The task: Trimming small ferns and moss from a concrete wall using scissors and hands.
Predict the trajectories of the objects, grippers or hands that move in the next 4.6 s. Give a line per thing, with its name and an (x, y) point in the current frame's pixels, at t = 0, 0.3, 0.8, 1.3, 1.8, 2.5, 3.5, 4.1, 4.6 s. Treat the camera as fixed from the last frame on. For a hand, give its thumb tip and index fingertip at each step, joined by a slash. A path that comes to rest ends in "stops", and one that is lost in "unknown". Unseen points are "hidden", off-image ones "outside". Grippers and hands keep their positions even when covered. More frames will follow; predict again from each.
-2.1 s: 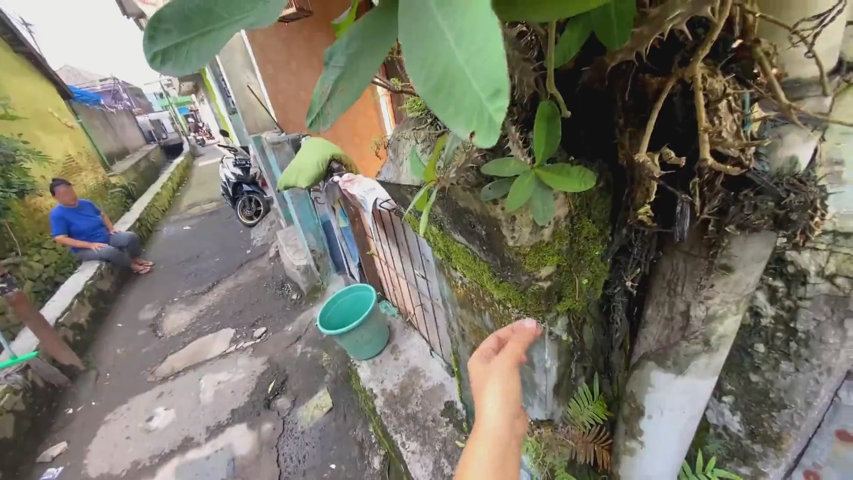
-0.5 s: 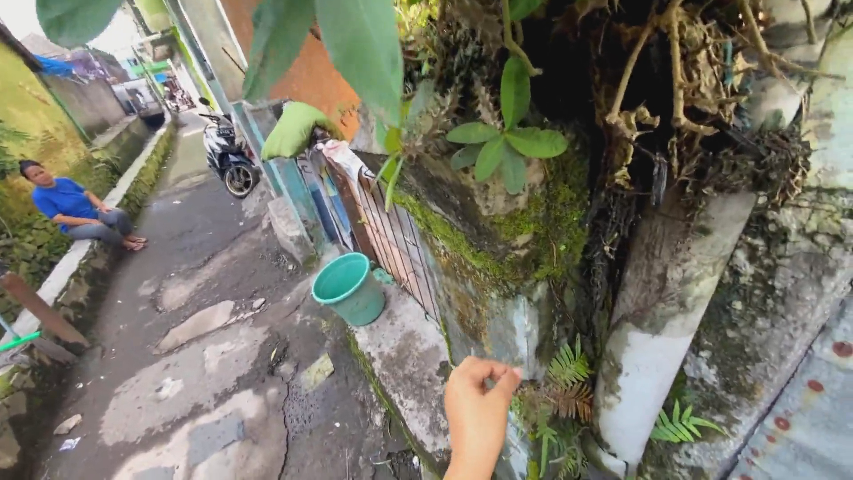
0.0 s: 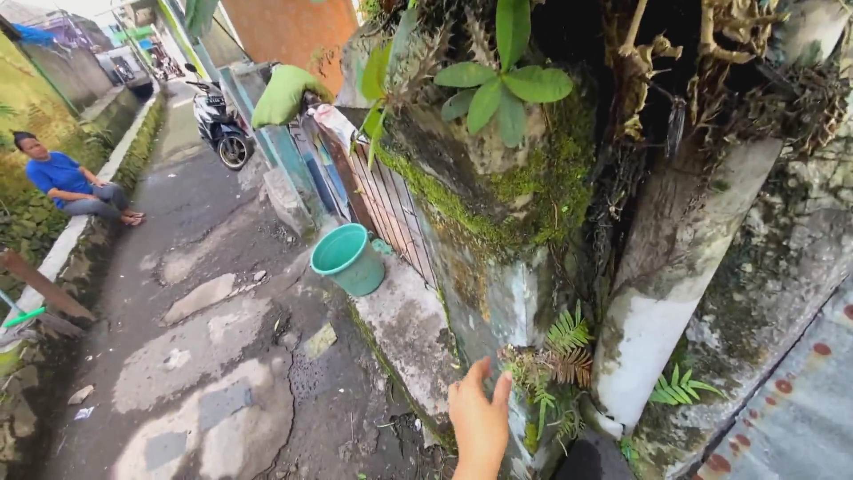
black-handled scissors: hidden hidden (575, 422) (588, 440) (577, 425) outside (596, 417) (603, 437) (664, 463)
left hand: (510, 371)/(487, 357) (511, 362)/(516, 364) (514, 370)/(516, 373) (498, 411)/(489, 379) (508, 366)/(510, 372) (510, 435)/(511, 417) (528, 384)/(537, 407) (516, 412)/(526, 434) (558, 364)/(563, 368)

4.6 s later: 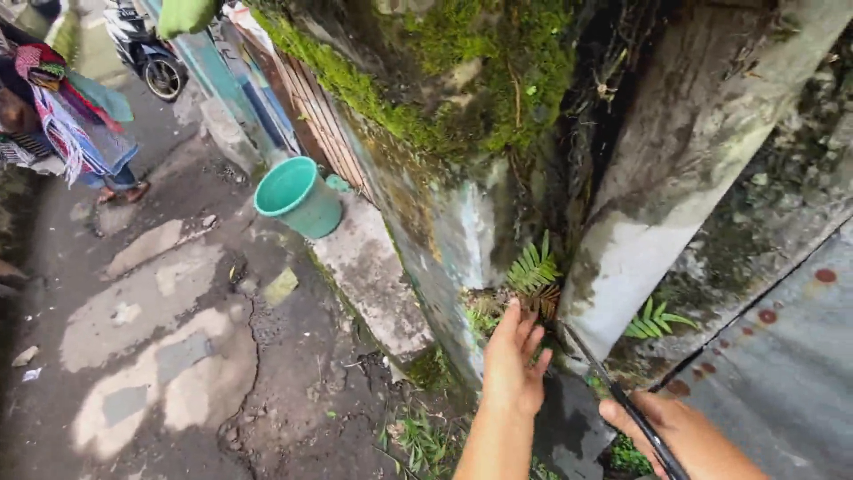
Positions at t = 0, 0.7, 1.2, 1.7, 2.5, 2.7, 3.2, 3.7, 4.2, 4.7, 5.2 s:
black-handled scissors: (624, 403) (637, 417) (570, 363) (560, 371) (632, 448) (614, 444) (590, 427) (598, 414) (609, 368) (567, 336) (552, 343)
bunch of green and brown fern fronds: (533, 277) (530, 349) (510, 366) (512, 373) hidden hidden hidden hidden hidden hidden hidden
left hand: (512, 303)/(519, 305) (502, 319)/(480, 326) (491, 331)/(488, 365) (497, 337)/(506, 338) (468, 336)/(464, 321) (497, 332)/(477, 312) (483, 326)/(487, 325) (506, 319)/(460, 304) (491, 305)/(485, 310) (481, 317)/(466, 322) (474, 322)/(465, 330)
right hand: (595, 398)/(612, 433) (621, 436)/(645, 463) (533, 370)/(595, 379) (528, 389)/(591, 380) (618, 459)/outside (602, 459)/outside (569, 438)/(612, 464) (580, 428)/(603, 456) (593, 362)/(621, 412) (544, 339)/(597, 364) (527, 356)/(585, 362)

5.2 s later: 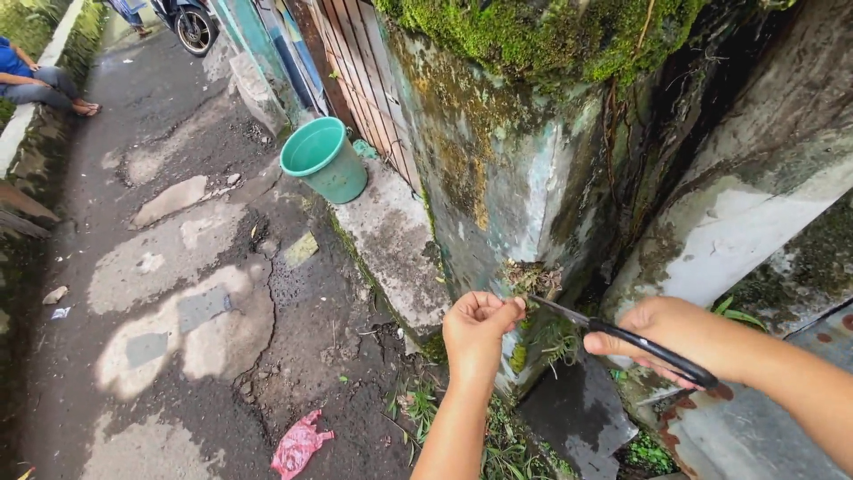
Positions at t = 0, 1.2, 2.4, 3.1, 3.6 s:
black-handled scissors: (608, 332) (580, 337) (575, 350) (588, 392) (597, 417)
left hand: (516, 302)/(506, 309) (502, 278)/(507, 279) (498, 288)/(502, 299) (482, 378)/(484, 380) (508, 319)/(507, 317)
right hand: (577, 343)/(645, 356) (547, 317)/(598, 380) (543, 353)/(595, 392) unknown

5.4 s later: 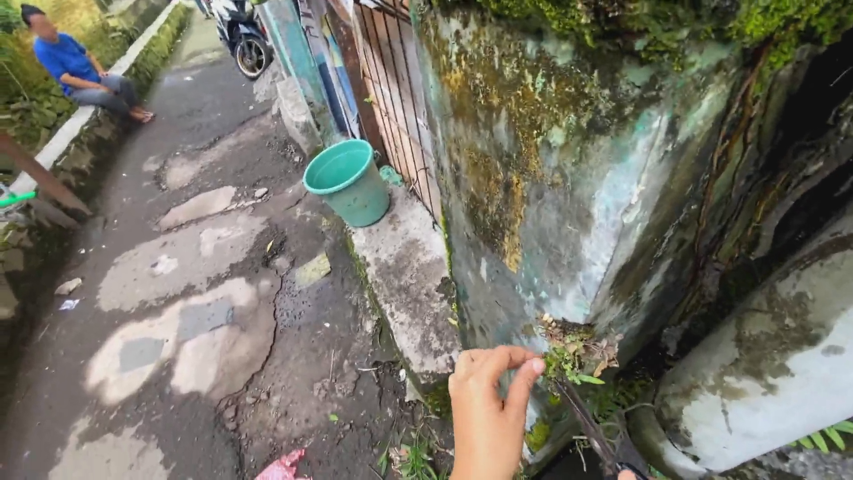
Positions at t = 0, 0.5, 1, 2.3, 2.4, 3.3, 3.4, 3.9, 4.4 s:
black-handled scissors: hidden (599, 444) hidden outside outside outside outside outside (702, 443)
left hand: (537, 359)/(540, 365) (521, 385)/(524, 396) (529, 388)/(528, 369) (564, 389)/(568, 405) (558, 394)/(561, 414) (554, 374)/(555, 389) (574, 365)/(591, 387) (586, 372)/(600, 391) (579, 378)/(587, 391)

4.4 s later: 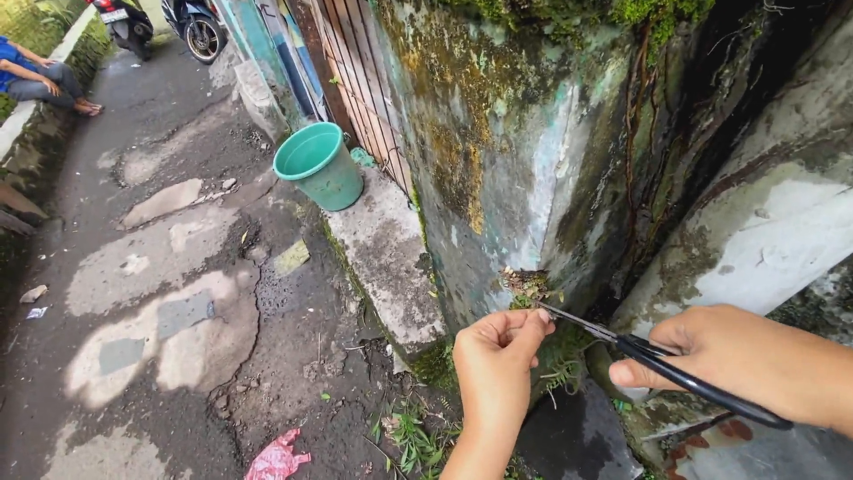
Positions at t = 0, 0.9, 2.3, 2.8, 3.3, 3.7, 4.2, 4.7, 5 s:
black-handled scissors: (640, 352) (619, 393) hidden hidden hidden (673, 447) (647, 417) (638, 405) (630, 396)
small green fern sprig: (560, 372) (560, 372) (560, 372) (560, 372) (560, 372) (572, 368) (587, 363) stops
left hand: (541, 311)/(549, 322) (513, 291)/(516, 280) (546, 384)/(547, 363) (561, 366)/(553, 337) (607, 417)/(606, 404) (561, 350)/(563, 342) (576, 368)/(569, 379) (574, 369)/(576, 378) (576, 371)/(577, 379)
right hand: (608, 371)/(675, 378) (602, 371)/(627, 451) unknown

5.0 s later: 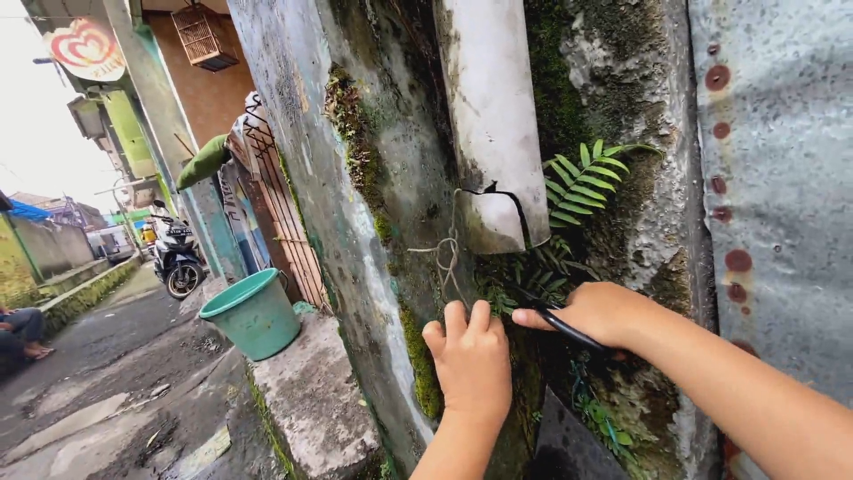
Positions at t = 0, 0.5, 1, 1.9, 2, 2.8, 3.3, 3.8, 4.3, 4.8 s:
black-handled scissors: (553, 320) (593, 347) (552, 317) (695, 344) (701, 351) (723, 387) (641, 310) (572, 316) (587, 330) (622, 307)
large green fern frond: (581, 180) (581, 180) (581, 180) (581, 180) (581, 180) (603, 272) (556, 267) (544, 365) (536, 387) (538, 443)
small green fern sprig: (498, 301) (502, 334) (508, 345) hidden hidden hidden hidden hidden hidden hidden
left hand: (486, 328)/(492, 341) (485, 368)/(489, 375) (490, 368)/(495, 383) (553, 278)/(511, 259) (551, 276)/(533, 273) (559, 286)/(522, 246) (560, 321)/(539, 286) (526, 311)/(518, 302) (521, 339)/(531, 329) (548, 442)/(528, 420)
right hand: (512, 316)/(561, 325) (552, 351)/(635, 359) (509, 321)/(561, 318) (649, 349)/(754, 360) (655, 360)/(760, 371) (683, 390)/(775, 419) (599, 325)/(684, 334) (538, 317)/(601, 331) (550, 334)/(624, 344) (579, 309)/(666, 318)

